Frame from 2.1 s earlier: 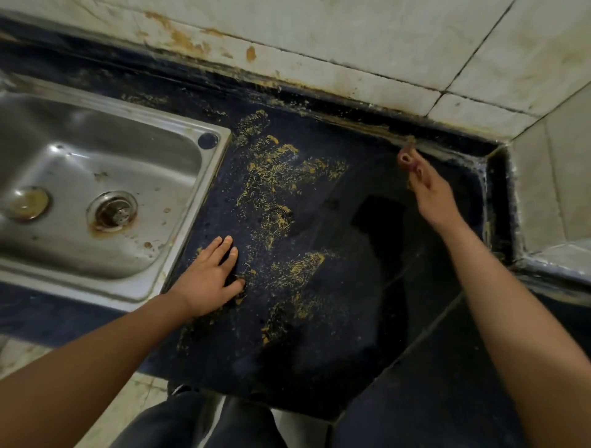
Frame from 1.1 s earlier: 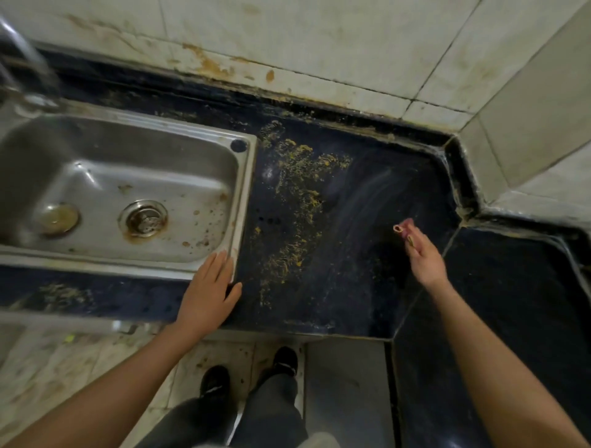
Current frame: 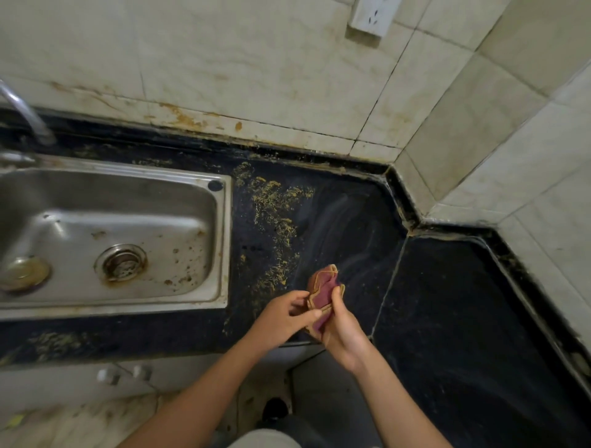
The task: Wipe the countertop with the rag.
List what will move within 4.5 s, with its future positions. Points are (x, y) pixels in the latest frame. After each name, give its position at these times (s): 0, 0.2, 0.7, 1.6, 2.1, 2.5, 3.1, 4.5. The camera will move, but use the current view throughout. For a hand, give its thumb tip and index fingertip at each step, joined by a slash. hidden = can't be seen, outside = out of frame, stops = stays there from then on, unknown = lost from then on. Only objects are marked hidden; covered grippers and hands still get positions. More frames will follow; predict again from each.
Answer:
pink rag with yellow trim: (322, 292) (325, 292) (357, 283) (350, 305) (363, 287) (374, 243) (346, 291) (323, 282)
left hand: (321, 312)/(320, 297) (321, 296)/(321, 291) (309, 282)/(312, 286) (316, 303)/(311, 309) (333, 242)/(336, 246) (335, 244)/(337, 249) (314, 264)/(308, 256) (234, 296)/(232, 276)
right hand: (333, 286)/(299, 299) (333, 279)/(306, 290) (390, 263)/(377, 272) (394, 351)/(386, 331) (406, 271)/(406, 276) (423, 273)/(418, 266) (384, 286)/(383, 277) (310, 298)/(318, 277)

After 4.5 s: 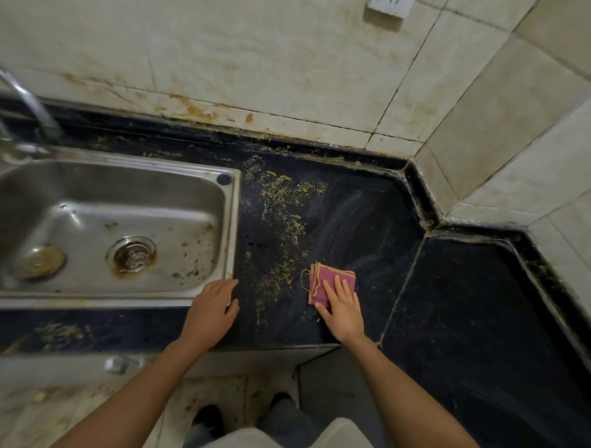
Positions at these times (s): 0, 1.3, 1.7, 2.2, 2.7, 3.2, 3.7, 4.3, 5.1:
pink rag with yellow trim: (331, 284) (343, 205) (371, 222) (379, 254) (323, 308) (380, 227) (357, 183) (303, 230) (307, 178)
left hand: (236, 295)/(235, 274) (271, 247)/(257, 245) (270, 250)/(249, 241) (268, 260)/(252, 249) (250, 275)/(242, 253) (250, 260)/(232, 245) (253, 257)/(229, 253) (253, 259)/(230, 257) (255, 261)/(231, 257)
right hand: (316, 299)/(326, 277) (326, 218)/(327, 203) (360, 235)/(358, 224) (359, 268)/(364, 256) (317, 332)/(316, 312) (358, 231)/(370, 219) (343, 193)/(347, 180) (301, 251)/(287, 234) (293, 188)/(294, 176)

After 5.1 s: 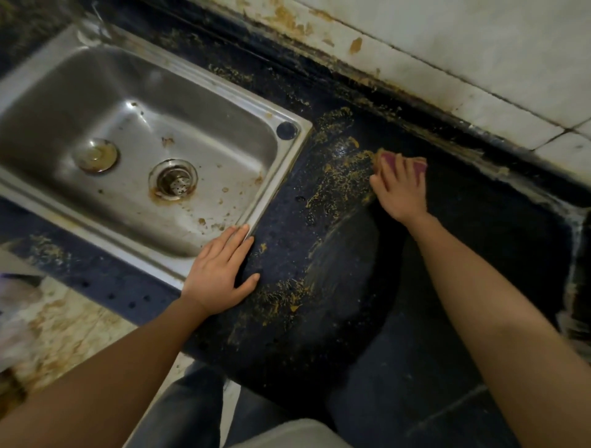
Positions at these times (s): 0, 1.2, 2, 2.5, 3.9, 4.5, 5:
pink rag with yellow trim: (401, 168) (325, 357) (394, 144) (299, 287) (369, 161) (325, 174) (303, 239)
left hand: (262, 264)/(246, 238) (250, 271)/(256, 233) (254, 272)/(249, 233) (252, 271)/(248, 235) (253, 272)/(249, 234) (251, 271)/(248, 235) (179, 271)/(179, 249)
right hand: (372, 176)/(384, 157) (329, 365)/(339, 313) (370, 146)/(374, 132) (286, 316)/(272, 299) (355, 172)/(352, 160) (308, 186)/(305, 170) (322, 211)/(306, 206)

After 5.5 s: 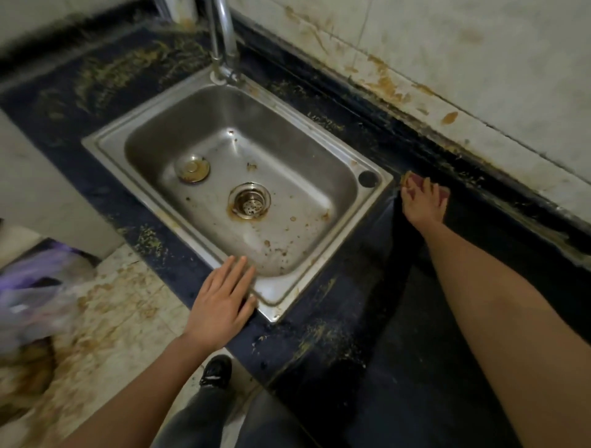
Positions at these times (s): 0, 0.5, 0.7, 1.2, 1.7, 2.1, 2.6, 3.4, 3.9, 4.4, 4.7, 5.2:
pink rag with yellow trim: (425, 189) (360, 261) (304, 334) (306, 361) (450, 376) (338, 306) (343, 354) (302, 335) (381, 393) (229, 320) (350, 391) (295, 351)
left hand: (257, 286)/(247, 271) (257, 295)/(251, 266) (241, 302)/(249, 264) (251, 320)/(263, 284) (248, 326)/(247, 305) (247, 322)/(255, 283) (258, 317)/(258, 285) (238, 311)/(245, 275) (220, 307)/(233, 272) (154, 332)/(183, 287) (188, 331)/(204, 292) (193, 331)/(207, 291)
right hand: (406, 189)/(412, 178) (329, 267)/(341, 246) (270, 358)/(283, 330) (279, 394)/(290, 373) (428, 373)/(453, 365) (309, 319)/(324, 301) (335, 381)/(338, 345) (281, 358)/(277, 332) (369, 405)/(377, 374) (217, 332)/(223, 303) (340, 403)/(349, 373) (266, 369)/(274, 340)

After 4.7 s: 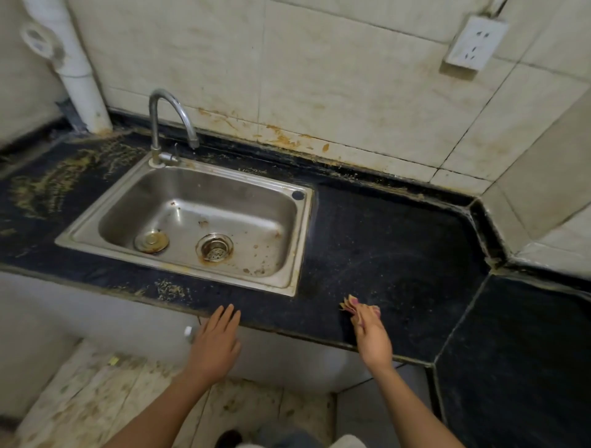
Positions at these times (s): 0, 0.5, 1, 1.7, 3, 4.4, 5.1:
pink rag with yellow trim: (358, 308) (316, 305) (363, 306) (195, 283) (235, 293) (83, 268) (343, 346)
left hand: (239, 330)/(236, 301) (244, 328)/(238, 299) (194, 334)/(181, 313) (50, 297)/(47, 274) (55, 301)/(63, 291) (26, 244)/(31, 225) (150, 280)/(157, 256)
right hand: (357, 318)/(352, 300) (305, 324)/(298, 311) (355, 312)/(353, 299) (195, 291)/(187, 272) (218, 309)/(229, 288) (68, 291)/(64, 270) (339, 353)/(347, 356)

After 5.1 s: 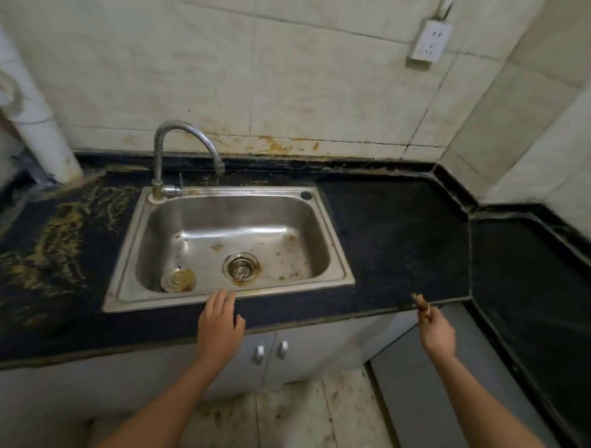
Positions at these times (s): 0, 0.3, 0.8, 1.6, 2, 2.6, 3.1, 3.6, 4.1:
pink rag with yellow trim: (422, 305) (367, 305) (392, 275) (352, 222) (326, 182) (305, 174) (331, 182) (324, 190) (267, 175)
left hand: (238, 311)/(231, 287) (291, 319)/(284, 295) (291, 283)/(282, 266) (288, 257)/(268, 260) (287, 269)/(270, 275) (287, 269)/(271, 274) (195, 238)/(178, 243) (155, 239)/(143, 227) (152, 234)/(140, 234)
right hand: (425, 311)/(425, 312) (362, 323)/(354, 298) (384, 277)/(386, 264) (336, 228)/(338, 217) (312, 189)/(315, 181) (294, 179)/(296, 174) (312, 180)/(324, 179) (308, 192)/(320, 187) (249, 178)/(263, 171)

